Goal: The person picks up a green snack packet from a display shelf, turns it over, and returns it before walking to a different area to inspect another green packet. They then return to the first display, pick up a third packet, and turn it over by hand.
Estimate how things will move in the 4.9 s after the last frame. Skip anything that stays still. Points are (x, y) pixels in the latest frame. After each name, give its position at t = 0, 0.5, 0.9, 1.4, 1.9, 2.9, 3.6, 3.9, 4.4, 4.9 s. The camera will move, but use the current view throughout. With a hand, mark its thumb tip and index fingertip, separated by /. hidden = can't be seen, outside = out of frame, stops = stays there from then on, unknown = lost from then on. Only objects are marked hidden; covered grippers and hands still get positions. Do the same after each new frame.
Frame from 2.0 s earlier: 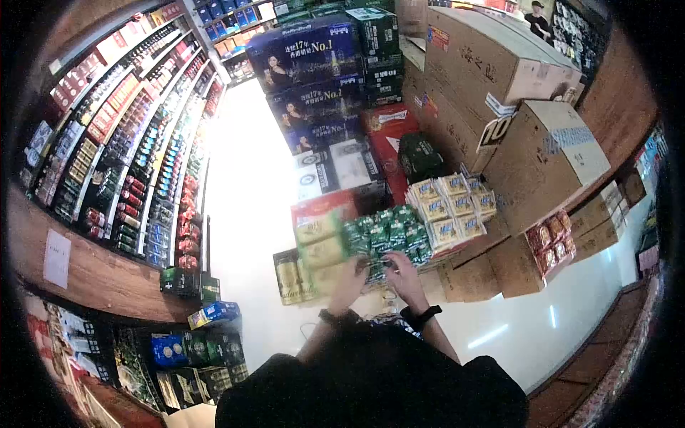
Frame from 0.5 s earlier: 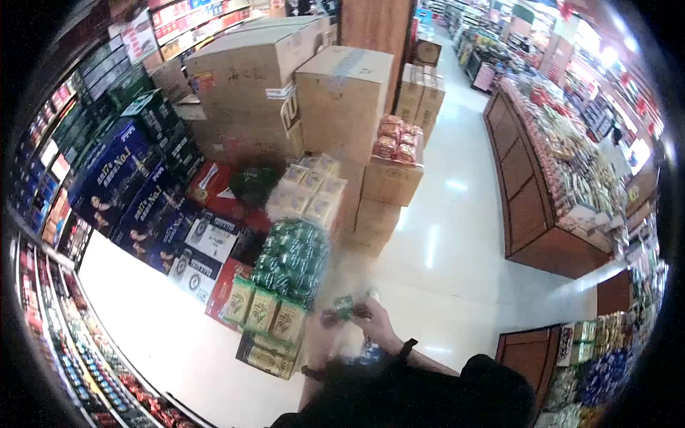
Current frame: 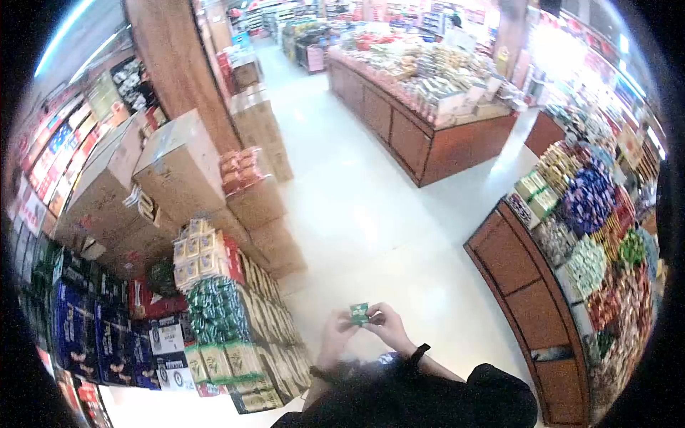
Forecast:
small green snack packet: (360, 314) (508, 326) (552, 350) (580, 353) (601, 351) (598, 337) hidden hidden hidden hidden
left hand: (359, 327)/(351, 313) (503, 338)/(506, 318) (547, 355)/(554, 343) (578, 355)/(585, 348) (599, 350)/(604, 345) (596, 340)/(595, 334) (613, 335)/(612, 334) (596, 326)/(595, 324) (559, 343)/(553, 341) (521, 329)/(512, 328)
right hand: (365, 326)/(369, 313) (508, 336)/(515, 329) (546, 359)/(552, 356) (575, 360)/(580, 359) (598, 356)/(600, 356) (599, 336)/(598, 335) (601, 342)/(599, 341) (592, 332)/(590, 331) (562, 342)/(557, 341) (517, 322)/(513, 322)

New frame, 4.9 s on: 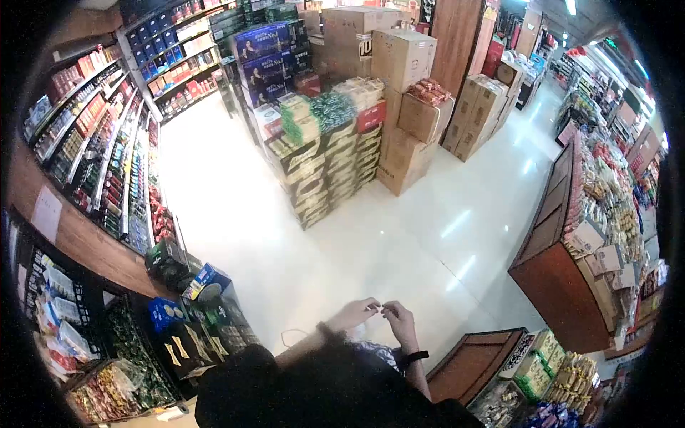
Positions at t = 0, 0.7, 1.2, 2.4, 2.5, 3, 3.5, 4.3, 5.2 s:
small green snack packet: hidden hidden hidden (334, 93) (334, 92) (335, 92) (353, 133) (371, 292) outside
left hand: (377, 311)/(378, 306) (377, 195)/(377, 195) (353, 143)/(355, 141) (332, 95)/(332, 95) (332, 93)/(332, 93) (332, 91)/(329, 91) (353, 130)/(355, 131) (363, 288)/(381, 289) outside
right hand: (386, 311)/(385, 307) (386, 198)/(384, 198) (371, 150)/(370, 150) (336, 94)/(335, 91) (336, 92)/(335, 90) (337, 94)/(338, 89) (349, 136)/(359, 132) (360, 288)/(375, 300) outside

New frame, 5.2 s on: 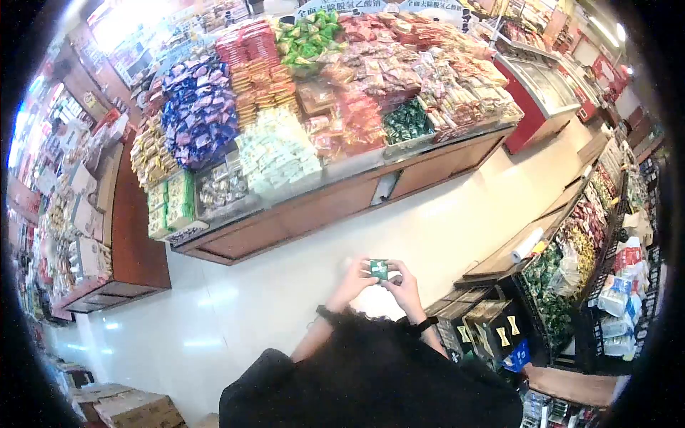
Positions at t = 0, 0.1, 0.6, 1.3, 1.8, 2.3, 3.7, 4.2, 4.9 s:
small green snack packet: (378, 269) (384, 245) (399, 171) (413, 131) hidden hidden hidden hidden hidden
left hand: (378, 279)/(372, 258) (381, 256)/(376, 235) (396, 176)/(395, 162) (408, 134)/(406, 135) (407, 142)/(405, 145) (404, 134)/(402, 134) outside outside outside
right hand: (384, 284)/(388, 264) (389, 260)/(393, 239) (401, 182)/(407, 168) (417, 130)/(417, 127) (412, 136)/(414, 137) (410, 143)/(408, 141) outside outside outside

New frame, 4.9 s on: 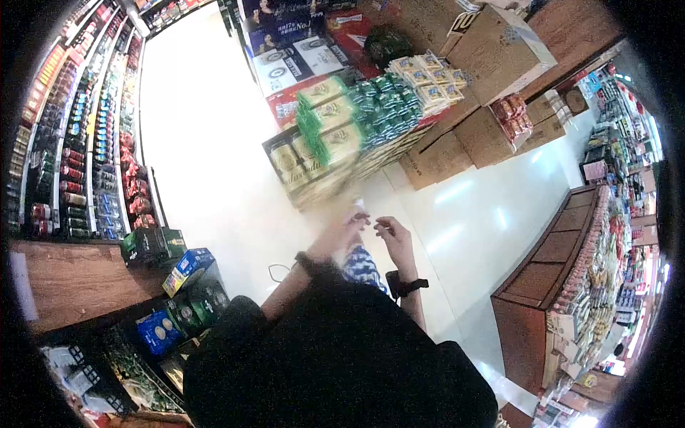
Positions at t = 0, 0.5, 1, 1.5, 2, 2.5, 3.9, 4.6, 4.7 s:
small green snack packet: hidden hidden (389, 102) (390, 114) (390, 194) (386, 328) outside outside outside
left hand: (365, 223)/(368, 216) (382, 136)/(382, 131) (388, 109)/(385, 101) (383, 117)/(383, 111) (381, 206)/(388, 181) (371, 331)/(398, 317) outside outside outside
right hand: (380, 228)/(379, 222) (401, 125)/(400, 115) (394, 105)/(393, 97) (399, 115)/(400, 111) (392, 214)/(396, 208) (372, 339)/(396, 337) outside outside outside

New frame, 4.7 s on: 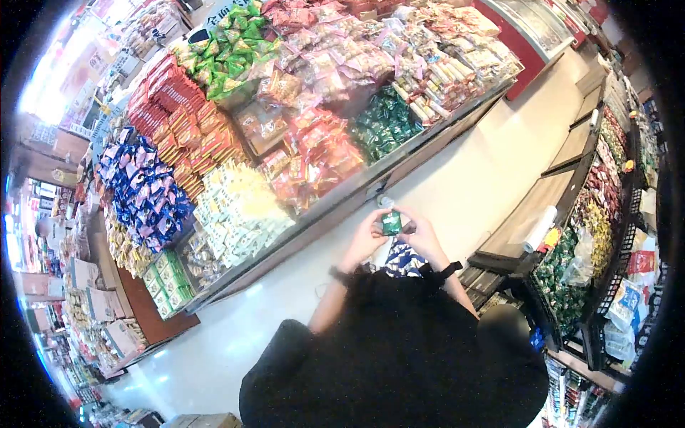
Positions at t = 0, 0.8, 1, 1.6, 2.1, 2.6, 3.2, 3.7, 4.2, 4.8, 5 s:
small green snack packet: (392, 223) (397, 126) (398, 133) hidden hidden hidden hidden hidden hidden hidden hidden
left hand: (387, 239)/(390, 211) (398, 132)/(391, 122) (395, 142)/(392, 136) (393, 149)/(391, 144) (349, 229)/(345, 224) (331, 346)/(325, 343) (302, 421)/(300, 419) outside outside outside outside
right hand: (398, 237)/(396, 209) (406, 125)/(399, 116) (405, 128)/(400, 124) (397, 146)/(400, 146) (386, 183)/(387, 173) (321, 324)/(316, 321) (298, 411)/(299, 410) outside outside outside outside

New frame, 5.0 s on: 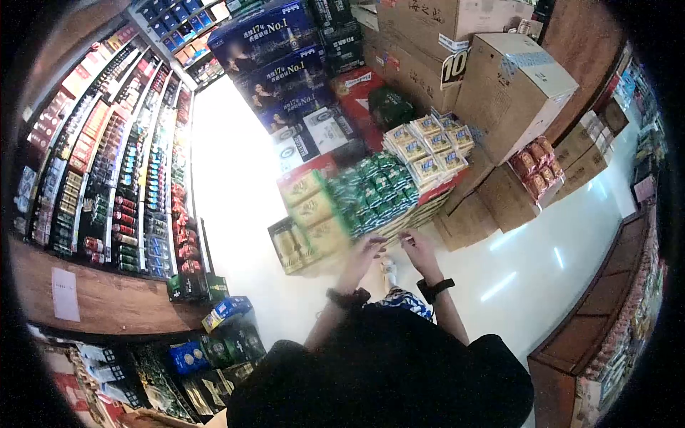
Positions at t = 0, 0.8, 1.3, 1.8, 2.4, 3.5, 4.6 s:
small green snack packet: hidden (398, 182) (400, 212) (396, 323) outside outside outside
left hand: (380, 246)/(384, 239) (391, 186)/(391, 179) (395, 218)/(396, 207) (387, 334)/(402, 320) outside outside outside
right hand: (402, 242)/(402, 235) (405, 185)/(406, 176) (407, 223)/(411, 215) (387, 335)/(398, 334) outside outside outside

